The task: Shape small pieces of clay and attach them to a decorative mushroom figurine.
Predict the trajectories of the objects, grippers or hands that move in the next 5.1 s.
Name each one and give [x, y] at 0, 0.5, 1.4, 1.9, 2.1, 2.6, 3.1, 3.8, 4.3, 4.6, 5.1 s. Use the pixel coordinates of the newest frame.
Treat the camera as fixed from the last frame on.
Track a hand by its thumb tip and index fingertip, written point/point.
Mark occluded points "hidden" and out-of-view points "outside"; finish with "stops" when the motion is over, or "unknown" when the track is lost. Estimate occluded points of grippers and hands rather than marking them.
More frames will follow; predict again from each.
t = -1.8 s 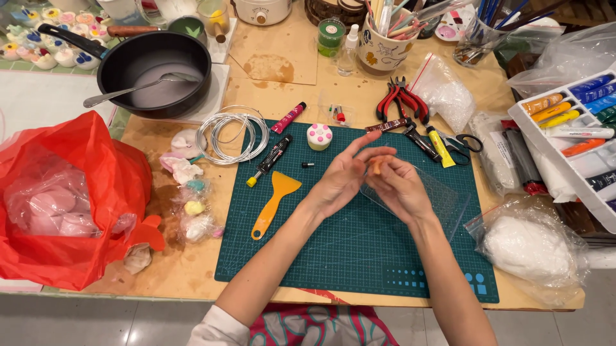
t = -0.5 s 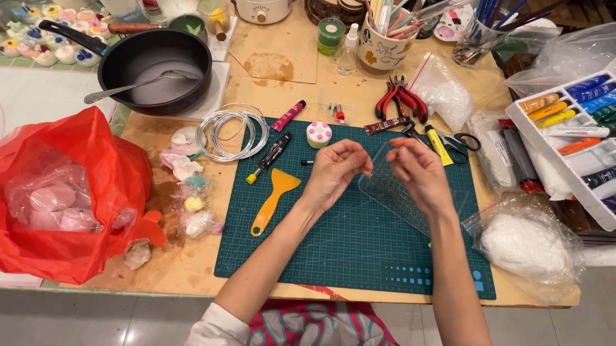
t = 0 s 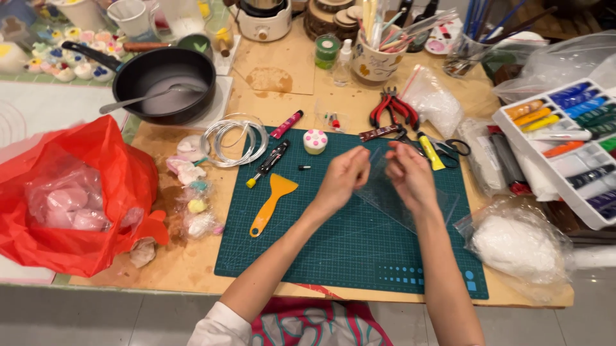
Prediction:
left hand: [366, 153]/[364, 170] [503, 184]/[499, 183] [507, 191]/[488, 187] [501, 186]/[494, 188] [498, 177]/[491, 179] [495, 191]/[496, 186] [495, 183]/[494, 183] [489, 161]/[493, 160] [466, 151]/[484, 156] [475, 165]/[492, 166] [469, 164]/[481, 165]
right hand: [401, 146]/[391, 144] [396, 148]/[391, 135] [409, 141]/[394, 144] [401, 145]/[393, 137] [398, 146]/[392, 137] [404, 141]/[396, 140] [402, 144]/[394, 138] [431, 143]/[426, 146] [483, 164]/[490, 158] [494, 165]/[495, 167] [484, 169]/[489, 165]

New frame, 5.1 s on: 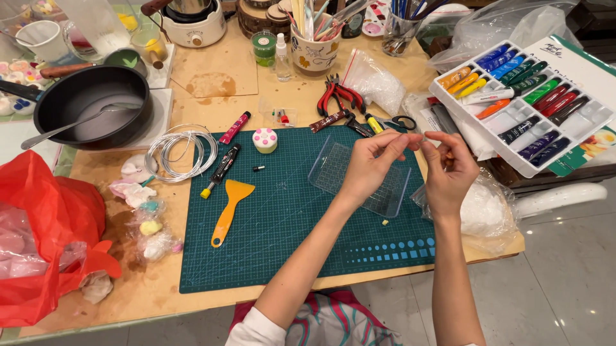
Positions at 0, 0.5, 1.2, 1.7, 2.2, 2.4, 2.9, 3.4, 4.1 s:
small orange clay piece: [415, 144] [409, 146] [404, 150] [401, 152] [408, 152] [411, 152] hidden hidden hidden
left hand: [407, 138]/[420, 137] [405, 146]/[405, 146] [399, 143]/[409, 148] [397, 143]/[406, 146] [405, 149]/[407, 153] [406, 149]/[410, 151] [430, 152]/[430, 156] [458, 144]/[441, 155] [366, 159]/[359, 153]
right hand: [424, 140]/[428, 136] [413, 144]/[418, 143] [413, 146]/[419, 144] [417, 149]/[420, 146] [414, 152]/[419, 151] [425, 151]/[426, 149] [451, 156]/[454, 155] [463, 166]/[463, 167] [389, 131]/[353, 130]

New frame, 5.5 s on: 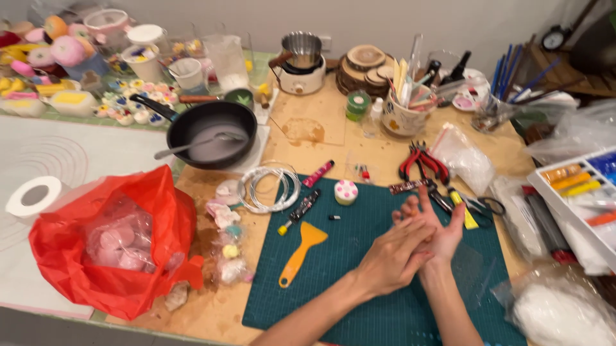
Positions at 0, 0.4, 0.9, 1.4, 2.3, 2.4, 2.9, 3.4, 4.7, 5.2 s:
left hand: [430, 259]/[431, 231] [450, 326]/[458, 308] outside/[468, 322] outside/[477, 325] [466, 341]/[461, 315] outside/[469, 327] [476, 324]/[471, 293] [491, 330]/[476, 281] [425, 268]/[423, 245] [421, 260]/[425, 251]
right hand: [470, 204]/[422, 189] [499, 252]/[450, 235] [516, 278]/[464, 260] [534, 302]/[479, 273] [523, 287]/[472, 263] [538, 284]/[487, 257] [525, 260]/[475, 235] [513, 263]/[450, 230] [463, 225]/[421, 207] [464, 222]/[416, 205]

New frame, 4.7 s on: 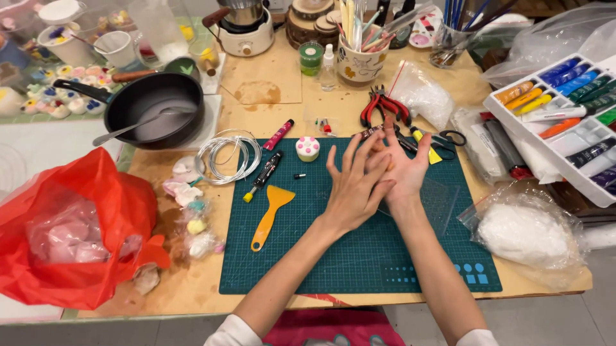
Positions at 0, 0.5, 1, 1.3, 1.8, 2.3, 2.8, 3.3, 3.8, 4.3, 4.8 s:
small orange clay piece: hidden hidden hidden hidden hidden hidden [347, 135] [346, 146] [376, 139] [352, 166] [350, 158]
left hand: [393, 182]/[391, 158] [387, 174]/[391, 164] [400, 184]/[410, 165] [407, 196]/[414, 169] [407, 177]/[410, 166] [400, 177]/[403, 168] [343, 140]/[352, 127] [341, 139]/[354, 154] [359, 152]/[361, 126] [347, 142]/[346, 139] [354, 166]/[338, 152]
right hand: [436, 132]/[389, 118] [434, 126]/[380, 114] [453, 128]/[398, 112] [464, 130]/[403, 108] [461, 125]/[399, 104] [449, 127]/[394, 109] [380, 132]/[372, 118] [346, 148]/[338, 131] [387, 133]/[373, 140] [373, 136]/[341, 160] [361, 145]/[340, 157]

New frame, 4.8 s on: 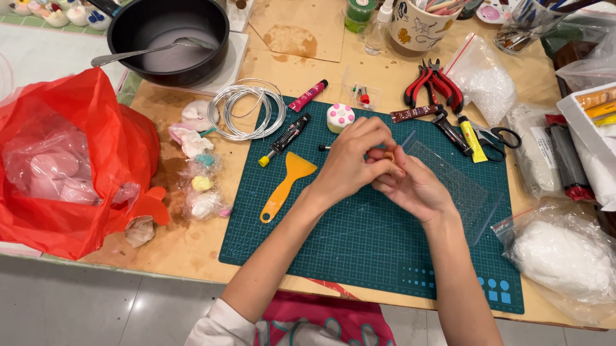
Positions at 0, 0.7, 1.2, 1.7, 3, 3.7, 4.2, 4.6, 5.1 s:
small orange clay piece: [390, 160] [398, 150] [404, 145] [372, 122] [412, 164] hidden hidden hidden hidden
left hand: [395, 169]/[382, 152] [385, 138]/[390, 137] [406, 165]/[417, 124] [369, 121]/[380, 112] [409, 168]/[416, 153] [440, 233]/[451, 176] [444, 241]/[463, 173] [453, 237]/[466, 163] [446, 239]/[460, 169]
right hand: [402, 148]/[377, 156] [430, 147]/[375, 149] [409, 142]/[396, 146] [423, 141]/[408, 136] [478, 138]/[417, 115] [527, 150]/[468, 109] [504, 148]/[447, 110] [501, 147]/[442, 112] [517, 146]/[461, 108]

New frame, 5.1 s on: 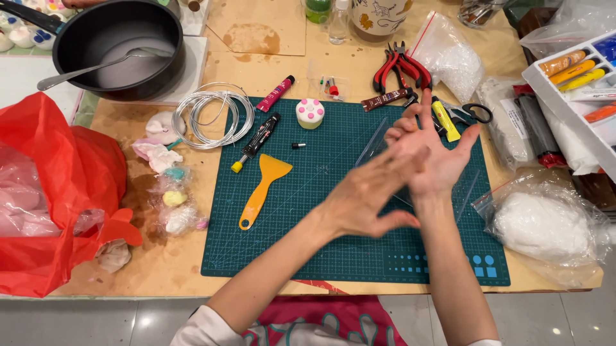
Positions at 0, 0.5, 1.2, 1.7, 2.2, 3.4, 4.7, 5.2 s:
left hand: [419, 225]/[422, 154] [423, 210]/[423, 141] [409, 170]/[414, 124] [420, 186]/[430, 149] [415, 181]/[418, 139] [406, 185]/[423, 165] [420, 207]/[428, 160] [412, 181]/[411, 136]
right hand: [480, 122]/[421, 90] [470, 123]/[404, 93] [462, 120]/[397, 92] [462, 119]/[399, 92] [446, 113]/[407, 93] [470, 121]/[416, 95] [475, 122]/[416, 90] [443, 114]/[406, 90]

